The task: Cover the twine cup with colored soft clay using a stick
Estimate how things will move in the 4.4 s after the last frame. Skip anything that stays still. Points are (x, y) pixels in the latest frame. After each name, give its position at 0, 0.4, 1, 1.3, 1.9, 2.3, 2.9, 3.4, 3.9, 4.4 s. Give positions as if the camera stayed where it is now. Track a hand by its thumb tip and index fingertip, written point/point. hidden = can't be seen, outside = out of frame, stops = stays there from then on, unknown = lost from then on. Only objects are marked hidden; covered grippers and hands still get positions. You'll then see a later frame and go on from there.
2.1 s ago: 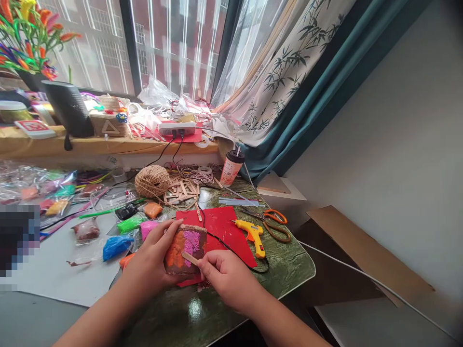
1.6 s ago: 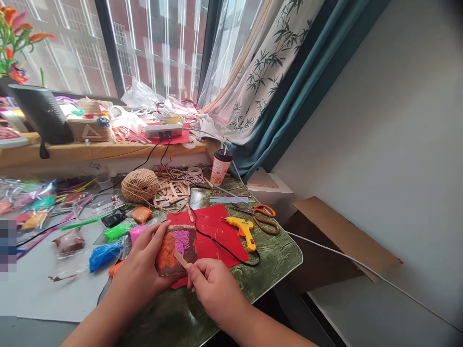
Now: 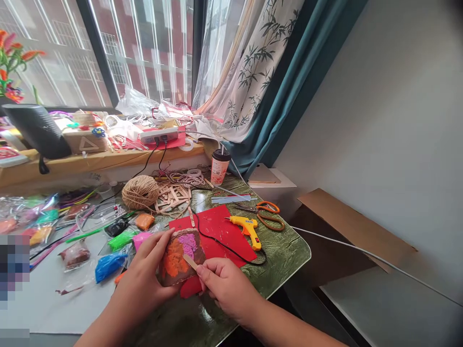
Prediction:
wooden craft stick: (192, 263) (191, 266) (193, 266) (197, 256) (198, 256) (199, 254) (199, 240) (194, 245) (193, 242) (191, 241)
right hand: (191, 261)/(203, 287) (189, 264)/(199, 295) (199, 268)/(194, 296) (202, 258)/(200, 281) (198, 257)/(206, 279) (200, 255)/(208, 274) (203, 238)/(211, 254) (196, 240)/(210, 257) (193, 240)/(208, 253) (192, 239)/(207, 251)

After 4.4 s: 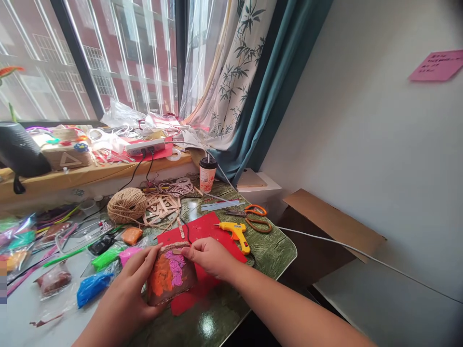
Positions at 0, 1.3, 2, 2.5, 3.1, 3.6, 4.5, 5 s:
clay-covered twine cup: (171, 272) (172, 269) (171, 261) (175, 263) stops
wooden craft stick: (179, 252) (200, 233) (208, 235) (218, 241) (217, 242) (192, 252) (169, 290) (174, 312)
bag of green clay: (106, 258) (106, 258) (106, 258) (109, 257) (113, 257) (137, 274) (148, 294) (149, 308)
left hand: (157, 286)/(160, 246) (165, 286)/(151, 246) (175, 284)/(153, 236) (140, 265)/(126, 249) (110, 263)/(110, 255) (153, 271)/(146, 262) (169, 298)/(162, 280) (167, 324)/(161, 293)
right hand: (179, 250)/(197, 261) (176, 268)/(189, 248) (185, 272)/(198, 252) (200, 268)/(212, 256) (214, 253)/(210, 259) (202, 261)/(190, 255) (176, 295)/(167, 316) (178, 307)/(176, 318)

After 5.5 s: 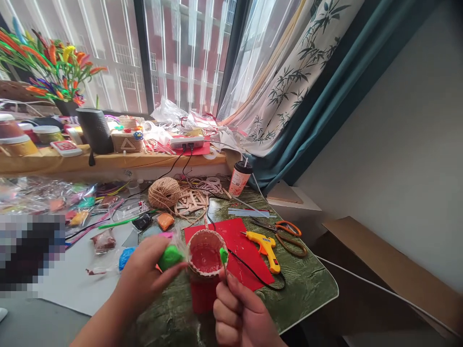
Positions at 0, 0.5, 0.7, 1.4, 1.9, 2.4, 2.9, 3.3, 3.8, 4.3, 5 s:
clay-covered twine cup: (207, 255) (202, 254) (196, 259) (184, 256) (187, 260) (187, 256) (186, 256) (188, 258) (188, 257) (188, 258) (191, 262)
wooden craft stick: (225, 267) (238, 256) (234, 255) (194, 269) (195, 273) (207, 268) (198, 269) (199, 267) (206, 258) (199, 268) (198, 273)
bag of green clay: (171, 256) (145, 230) stops
left hand: (183, 259)/(174, 255) (192, 274)/(186, 229) (192, 262)/(184, 229) (182, 238)/(187, 235) (182, 238)/(192, 239) (182, 235)/(189, 236) (183, 235)/(191, 232) (185, 237)/(188, 234) (185, 237)/(183, 229) (187, 239)/(188, 235) (189, 241)/(193, 239)
right hand: (234, 281)/(221, 278) (243, 262)/(236, 258) (240, 259)/(230, 256) (219, 286)/(200, 266) (220, 290)/(199, 267) (219, 266)/(210, 266) (203, 266)/(211, 276) (206, 262)/(211, 274) (216, 255)/(218, 270) (209, 265)/(213, 277) (206, 273)/(212, 281)

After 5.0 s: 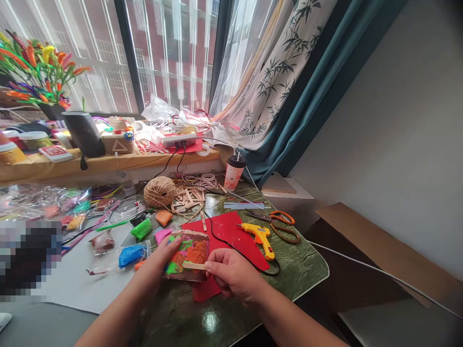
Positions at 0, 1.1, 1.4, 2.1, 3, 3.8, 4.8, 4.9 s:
clay-covered twine cup: (187, 255) (189, 270) (193, 258) hidden (189, 245) stops
wooden craft stick: (195, 265) (200, 263) (209, 240) (213, 228) (197, 249) (199, 251) (198, 256) (198, 256)
left hand: (184, 236)/(189, 234) (185, 243)/(189, 243) (174, 239)/(180, 229) unknown
right hand: (201, 265)/(208, 272) (211, 255)/(217, 263) (217, 239)/(218, 252) (220, 233)/(215, 245) (205, 248)/(209, 262) (204, 251)/(208, 268) (203, 256)/(206, 274) (203, 256)/(207, 275)

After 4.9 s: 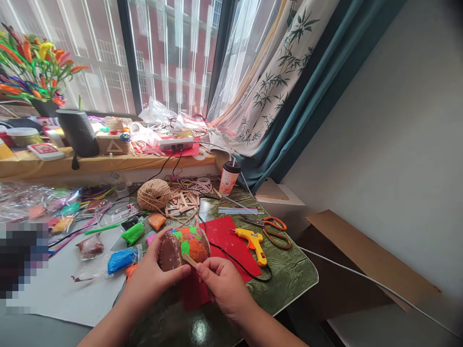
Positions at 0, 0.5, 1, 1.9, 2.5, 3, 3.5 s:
clay-covered twine cup: (184, 251) (185, 251) (186, 251) (180, 243) (179, 241) stops
wooden craft stick: (191, 261) (191, 264) (192, 264) (195, 249) (188, 251) (184, 252) (186, 248)
left hand: (186, 261)/(168, 230) (184, 261)/(167, 232) (186, 269)/(168, 234) (183, 261)/(160, 224) (182, 260)/(157, 224) (180, 259)/(154, 228) (179, 257)/(154, 224)
right hand: (196, 262)/(199, 281) (196, 264)/(199, 282) (197, 264)/(201, 281) (205, 253)/(203, 272) (194, 257)/(193, 277) (189, 259)/(185, 279) (194, 255)/(191, 277)

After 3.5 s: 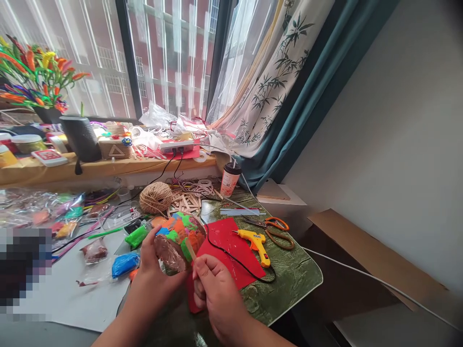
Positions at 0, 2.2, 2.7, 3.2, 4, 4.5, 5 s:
wooden craft stick: (190, 250) (191, 255) (190, 256) (192, 258) (201, 256) (195, 253) (196, 254)
right hand: (198, 256)/(196, 278) (197, 258)/(198, 281) (196, 258)/(196, 280) (201, 259)/(199, 281) (210, 260)/(206, 284) (205, 257)/(202, 282) (206, 258)/(202, 283)

